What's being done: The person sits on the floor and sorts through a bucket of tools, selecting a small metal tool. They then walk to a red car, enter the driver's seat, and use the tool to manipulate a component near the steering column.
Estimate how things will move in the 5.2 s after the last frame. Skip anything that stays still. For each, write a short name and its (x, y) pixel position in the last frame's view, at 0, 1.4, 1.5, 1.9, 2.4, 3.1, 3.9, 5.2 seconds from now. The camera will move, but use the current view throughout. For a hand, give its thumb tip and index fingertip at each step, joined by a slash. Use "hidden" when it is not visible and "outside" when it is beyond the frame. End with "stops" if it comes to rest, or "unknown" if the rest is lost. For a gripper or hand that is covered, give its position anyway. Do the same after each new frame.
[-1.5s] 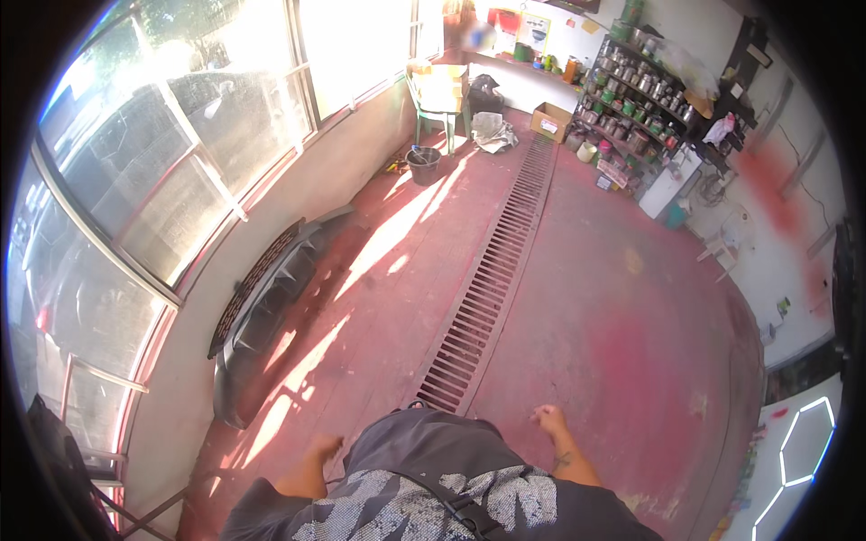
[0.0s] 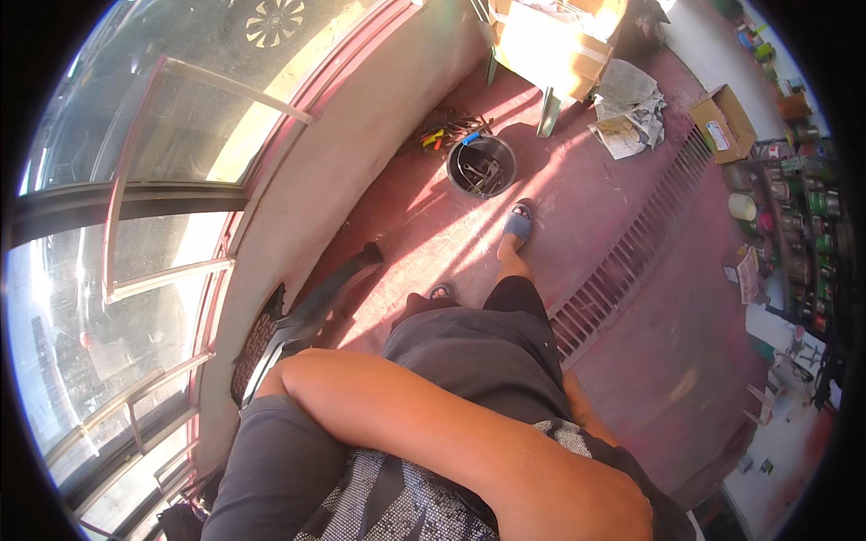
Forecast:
left hand: outside (731, 65)/(729, 84) (711, 32)/(723, 58) (428, 185)/(422, 193) (463, 184)/(462, 190) (499, 172)/(503, 183) (407, 127)/(413, 128) (408, 125)/(413, 129)
right hand: (554, 374)/(555, 379) (560, 162)/(561, 170) (556, 165)/(558, 172) (588, 202)/(587, 202) (491, 202)/(493, 200) (505, 165)/(504, 168) (471, 171)/(468, 152) (494, 165)/(493, 160)

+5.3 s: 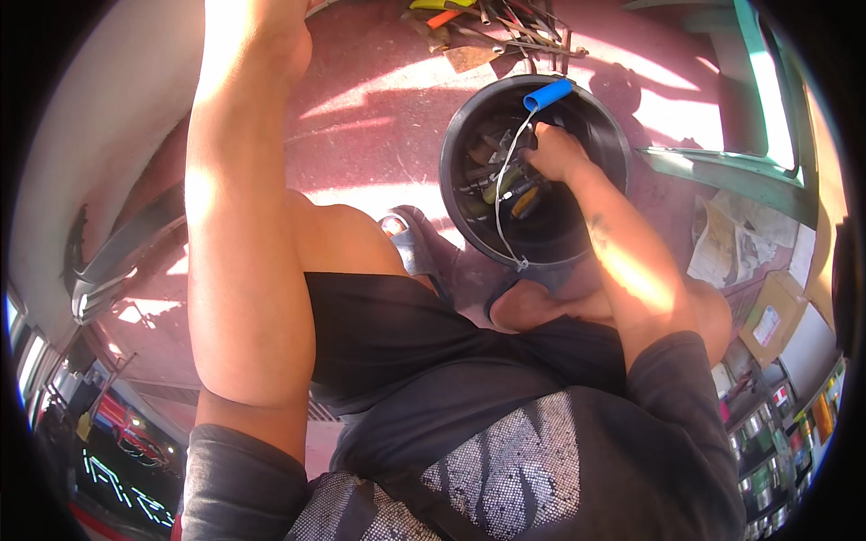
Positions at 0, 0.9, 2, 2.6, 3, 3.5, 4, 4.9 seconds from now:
small metal bolt: hidden hidden outside (688, 50) (721, 82) (729, 102) hidden hidden
brass-colored L-shaped hex key: hidden hidden hidden hidden (800, 144) (788, 152) (783, 164) (777, 177)
left hand: outside outside outside (683, 41)/(675, 51) (715, 79)/(708, 83) (724, 94)/(716, 95) unknown
right hand: (529, 154)/(534, 139) (498, 156)/(481, 140) (478, 155)/(473, 143) unknown

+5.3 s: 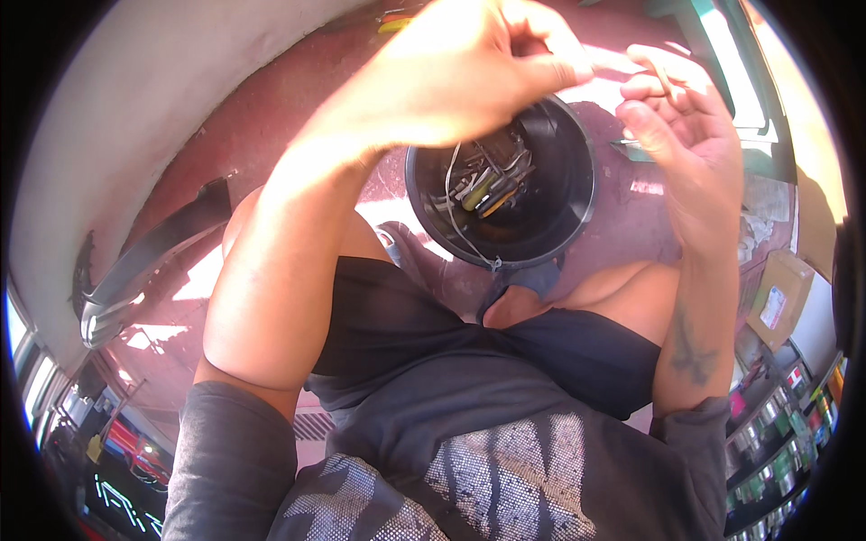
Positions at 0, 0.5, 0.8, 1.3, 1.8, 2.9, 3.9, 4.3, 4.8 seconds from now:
brass-colored L-shaped hex key: (663, 78) hidden hidden hidden hidden hidden outside outside outside
dark steel hex key: hidden hidden hidden hidden hidden hidden (634, 96) (575, 29) (528, 20)
bunch of screwdrivers with yellow-green and orange handles: (489, 191) (476, 193) (459, 178) (572, 128) (570, 118) (453, 155) stops
left hand: (594, 75)/(592, 92) outside outside outside outside outside (492, 12)/(496, 12) outside outside
right hand: (618, 114)/(620, 82) (489, 201)/(471, 188) (485, 184)/(468, 169) (572, 151)/(573, 116) (564, 142)/(561, 113) (516, 177)/(513, 181) (655, 67)/(640, 58) (599, 49)/(582, 26) (574, 37)/(561, 13)

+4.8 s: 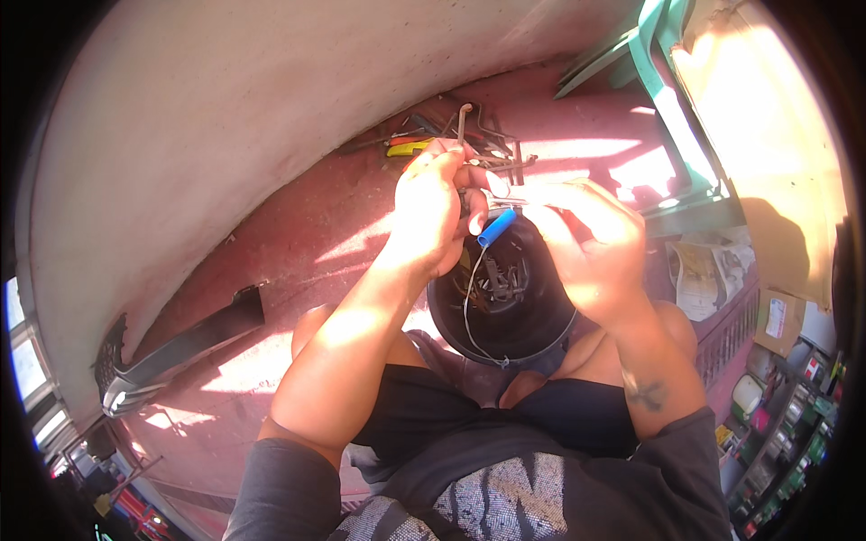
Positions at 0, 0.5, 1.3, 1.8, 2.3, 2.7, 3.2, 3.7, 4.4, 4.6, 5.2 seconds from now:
small metal bolt: (464, 203) (479, 212) hidden hidden hidden hidden hidden (542, 213) hidden hidden hidden
brass-colored L-shaped hex key: (463, 123) (486, 121) (495, 128) (503, 162) (451, 105) (492, 161) (509, 198) (449, 178) (404, 136) (377, 145) hidden
dark steel hex key: (511, 202) (521, 204) (506, 207) (500, 218) (494, 228) (512, 223) (534, 217) (554, 211) hidden hidden hidden
left hand: (455, 145)/(469, 157) (471, 140)/(489, 151) (480, 152)/(486, 157) (482, 188)/(484, 172) (454, 140)/(463, 139) (487, 184)/(490, 174) (490, 228)/(494, 225) (465, 200)/(477, 203) (412, 154)/(424, 174) (387, 152)/(403, 162) (406, 186)/(397, 186)
right hand: (543, 208)/(533, 192) (535, 236)/(526, 216) (525, 244)/(526, 236) (504, 253)/(496, 266) (507, 246)/(516, 246) (506, 251)/(502, 262) (498, 256)/(491, 264) (560, 216)/(550, 221) (621, 159)/(612, 166) (672, 182)/(652, 187) (645, 273)/(642, 261)

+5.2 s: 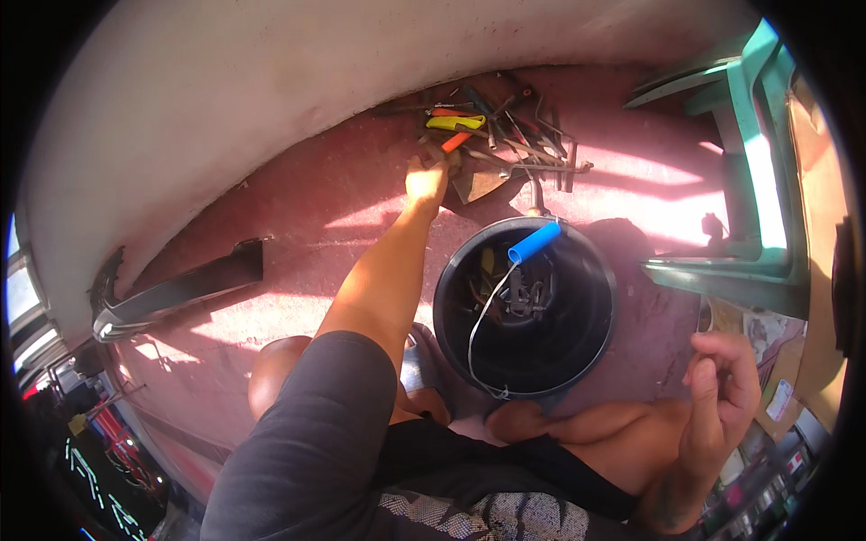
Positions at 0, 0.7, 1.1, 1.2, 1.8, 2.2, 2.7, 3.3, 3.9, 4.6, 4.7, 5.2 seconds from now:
small metal bolt: hidden hidden hidden hidden hidden (529, 98) (593, 204) (569, 198) (587, 202) (582, 221) (586, 224) (587, 238)
brass-colored L-shaped hex key: hidden hidden hidden hidden hidden (503, 54) (576, 151) (522, 145) (554, 150) (568, 185) (568, 191) (559, 205)
dark steel hex key: hidden hidden hidden hidden hidden (683, 227) (652, 243) (616, 219) (613, 216) (618, 238) (618, 241) (620, 253)
left hand: (444, 164)/(434, 162) (433, 140)/(409, 140) (472, 158)/(446, 147) (474, 161)/(452, 148) (437, 139)/(436, 141) (509, 84)/(528, 80) (570, 194)/(586, 194) (549, 188)/(560, 180) (572, 187)/(578, 179) (567, 199)/(577, 212) (571, 202)/(573, 220) (559, 209)/(546, 241)
right hand: (701, 361)/(700, 342) (680, 368)/(692, 339) (667, 368)/(681, 337) (665, 368)/(678, 339) (686, 343)/(675, 313) (691, 262)/(684, 245) (678, 266)/(690, 256) (637, 252)/(653, 245) (632, 237)/(616, 246) (632, 270)/(639, 225) (628, 264)/(630, 232) (654, 273)/(645, 260)

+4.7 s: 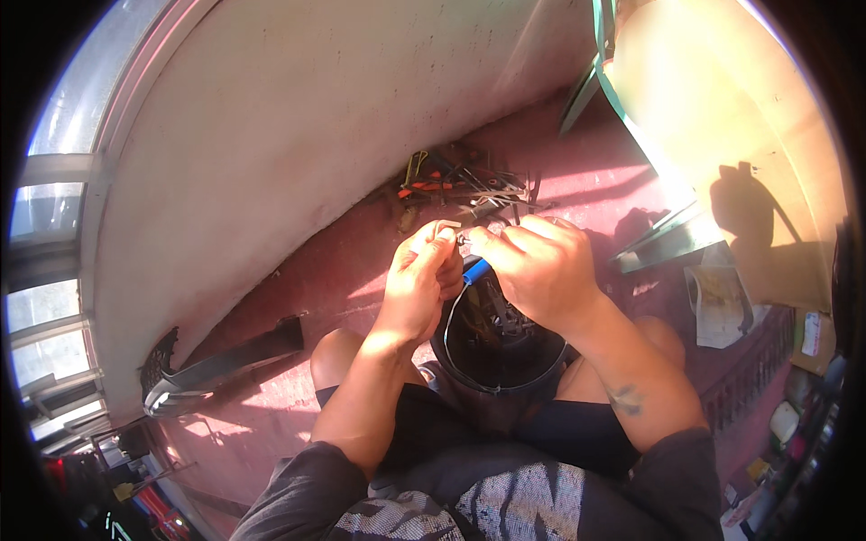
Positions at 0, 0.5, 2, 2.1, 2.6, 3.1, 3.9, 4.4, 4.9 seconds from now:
small metal bolt: (461, 239) (484, 248) hidden hidden hidden hidden hidden hidden hidden
left hand: (448, 231)/(452, 240) (461, 237)/(456, 258) outside outside outside outside outside outside outside
right hand: (494, 252)/(484, 234) (522, 252)/(514, 246) outside outside outside outside outside (194, 539)/(195, 536) outside

